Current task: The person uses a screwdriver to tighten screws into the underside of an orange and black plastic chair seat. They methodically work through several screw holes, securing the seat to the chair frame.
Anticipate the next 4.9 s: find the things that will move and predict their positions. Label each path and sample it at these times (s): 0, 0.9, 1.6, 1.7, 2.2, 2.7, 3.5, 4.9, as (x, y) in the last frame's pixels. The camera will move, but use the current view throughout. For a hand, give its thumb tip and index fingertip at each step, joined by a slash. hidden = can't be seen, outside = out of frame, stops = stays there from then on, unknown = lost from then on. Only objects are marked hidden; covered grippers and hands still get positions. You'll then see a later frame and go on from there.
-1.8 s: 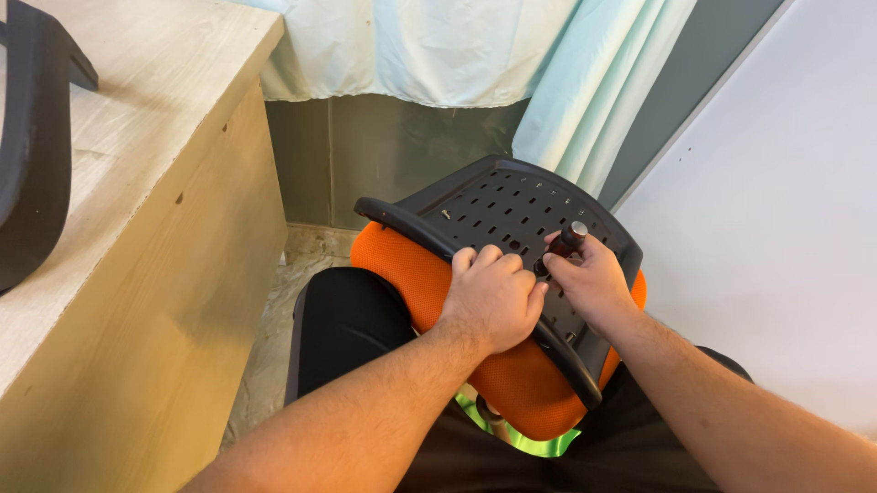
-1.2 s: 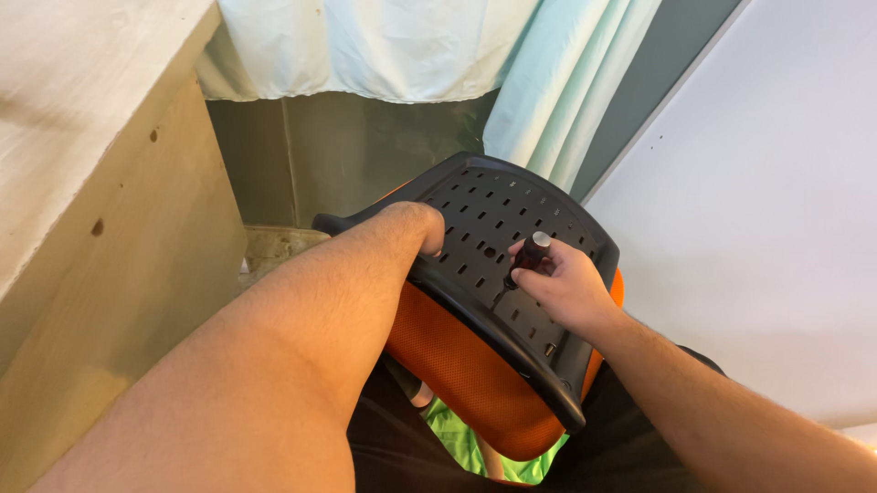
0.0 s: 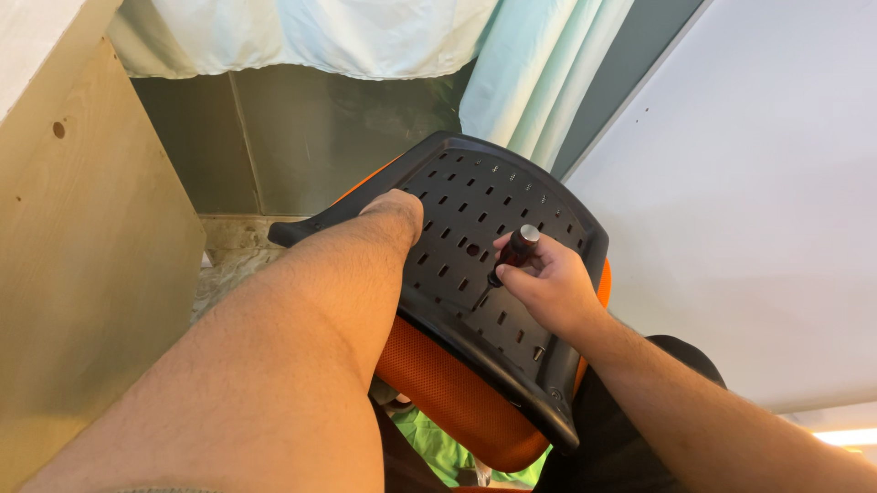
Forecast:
red and black screwdriver: (511, 259) (551, 311) (548, 348) (550, 342) (540, 340) (544, 389) stops
orange and black plastic chair seat: (469, 277) (469, 277) (451, 295) (457, 292) (470, 293) (467, 310) stops
left hand: (401, 242)/(400, 247) (521, 323)/(524, 288) (515, 367)/(504, 351) (512, 362)/(500, 349) (500, 354)/(508, 339) (517, 394)/(530, 372) (505, 392)/(519, 366) (516, 394)/(528, 369)
right hand: (503, 268)/(499, 251) (530, 314)/(533, 298) (531, 354)/(534, 322) (531, 350)/(534, 319) (522, 359)/(530, 322) (518, 410)/(509, 403) (502, 424)/(506, 418) (510, 419)/(518, 429)

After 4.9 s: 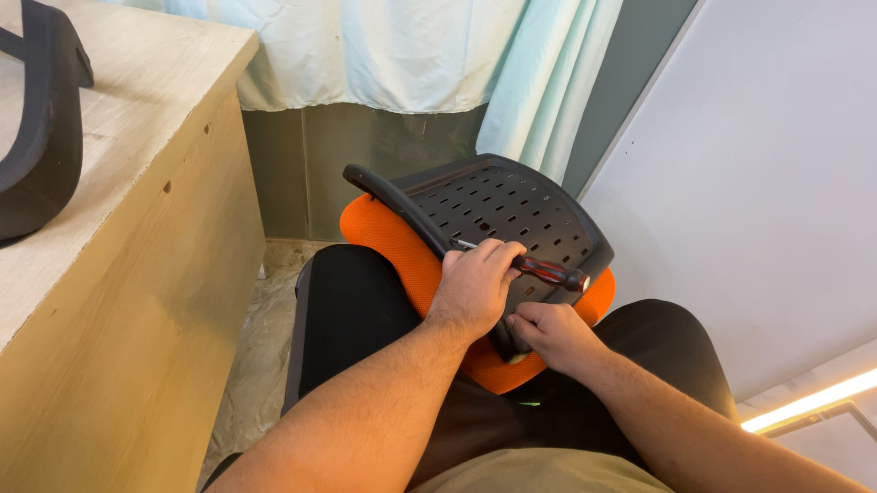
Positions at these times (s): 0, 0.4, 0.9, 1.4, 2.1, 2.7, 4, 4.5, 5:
red and black screwdriver: (532, 267) (561, 263) (586, 255) (572, 259) (579, 258) (575, 258) (578, 262) stops
left hand: (515, 271)/(523, 256) (538, 293)/(539, 258) (524, 323)/(508, 314) (513, 326)/(506, 319) (513, 327)/(503, 324) (513, 326)/(507, 319) (519, 318)/(506, 316) (511, 319)/(503, 317) (511, 321)/(500, 318)
right hand: (515, 318)/(521, 331) (542, 276)/(540, 252) (577, 253)/(607, 221) (563, 264)/(615, 209) (567, 265)/(617, 208) (582, 251)/(606, 211) (588, 253)/(619, 216) (592, 254)/(623, 217) (593, 255)/(625, 220)

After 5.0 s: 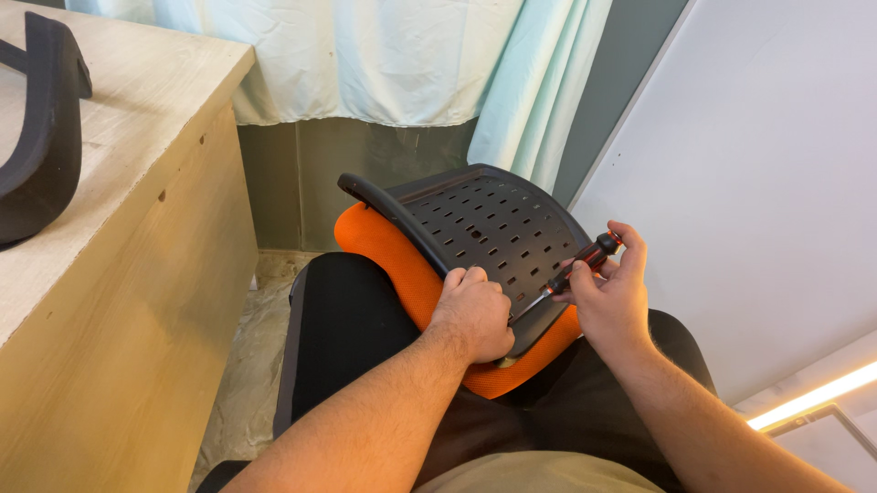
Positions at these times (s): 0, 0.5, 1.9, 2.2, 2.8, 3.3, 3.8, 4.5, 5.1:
red and black screwdriver: (571, 271) (568, 269) (544, 269) (551, 275) (546, 271) (546, 276) (539, 274) (542, 275) (546, 275)
left hand: (502, 330)/(491, 327) (509, 328)/(497, 324) (535, 288)/(539, 284) (535, 292)/(541, 290) (533, 291)/(540, 293) (532, 290)/(535, 291) (535, 296)/(531, 289) (535, 291)/(534, 287) (541, 291)/(540, 282)
right hand: (581, 263)/(611, 228) (579, 265)/(599, 227) (590, 232)/(559, 229) (590, 233)/(563, 226) (588, 238)/(562, 231) (581, 231)/(561, 233) (574, 234)/(561, 233) (581, 235)/(559, 234) (589, 230)/(563, 230)

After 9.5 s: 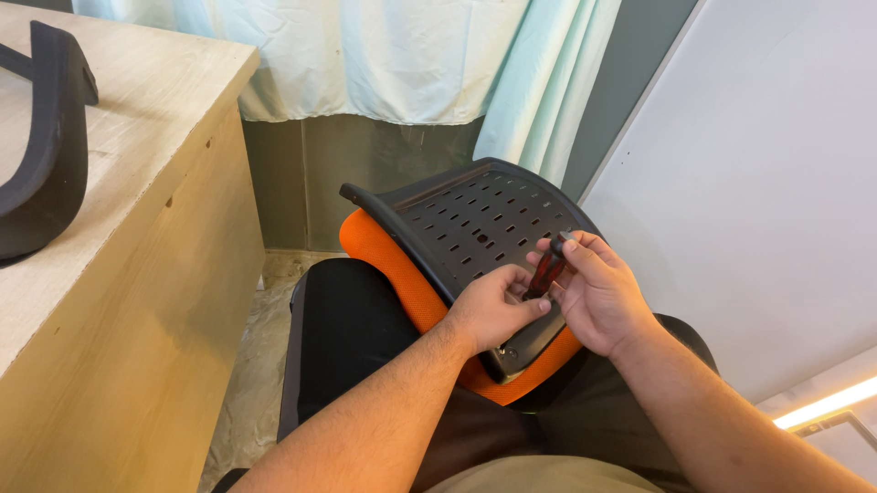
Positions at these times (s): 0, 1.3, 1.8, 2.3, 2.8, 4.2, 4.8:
left hand: (540, 304)/(535, 292) (539, 302)/(540, 298) (534, 329)/(525, 303) (492, 345)/(493, 346) (544, 327)/(536, 310) (536, 286)/(545, 289) (539, 294)/(541, 294)
right hand: (578, 238)/(562, 235) (583, 241)/(563, 236) (560, 250)/(550, 239) (548, 266)/(577, 274) (555, 243)/(555, 264) (566, 243)/(546, 240) (552, 246)/(552, 235)

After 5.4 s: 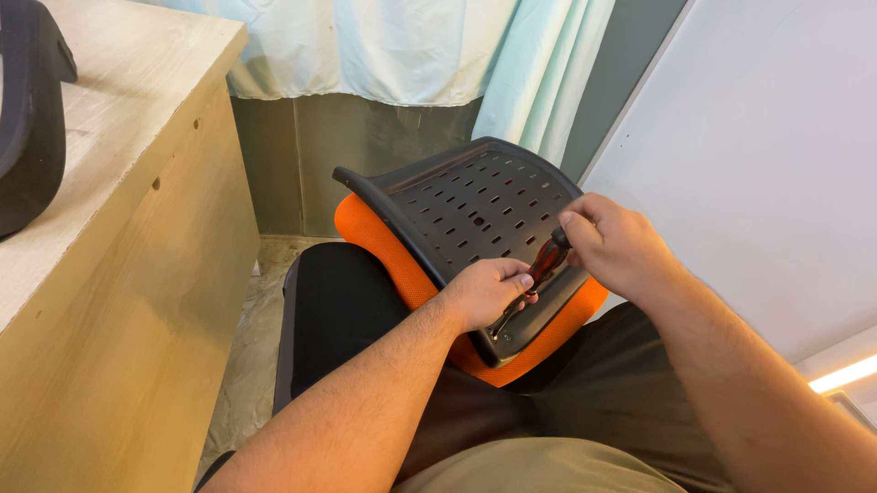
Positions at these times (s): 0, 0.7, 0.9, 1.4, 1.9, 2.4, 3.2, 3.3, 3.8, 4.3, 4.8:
left hand: (531, 281)/(538, 284) (534, 290)/(535, 281) (535, 286)/(539, 290) (536, 289)/(539, 286) (536, 294)/(539, 282) (534, 299)/(535, 286) (527, 286)/(539, 286) (529, 293)/(533, 282) (531, 304)/(535, 287) (539, 291)/(544, 289) (528, 284)/(538, 286)
right hand: (561, 225)/(565, 229) (558, 239)/(568, 236) (559, 238)/(582, 246) (568, 236)/(574, 242) (570, 247)/(561, 229) (556, 248)/(565, 243) (562, 242)/(557, 223) (565, 246)/(562, 231) (564, 243)/(566, 252) (564, 238)/(572, 240) (561, 240)/(570, 235)

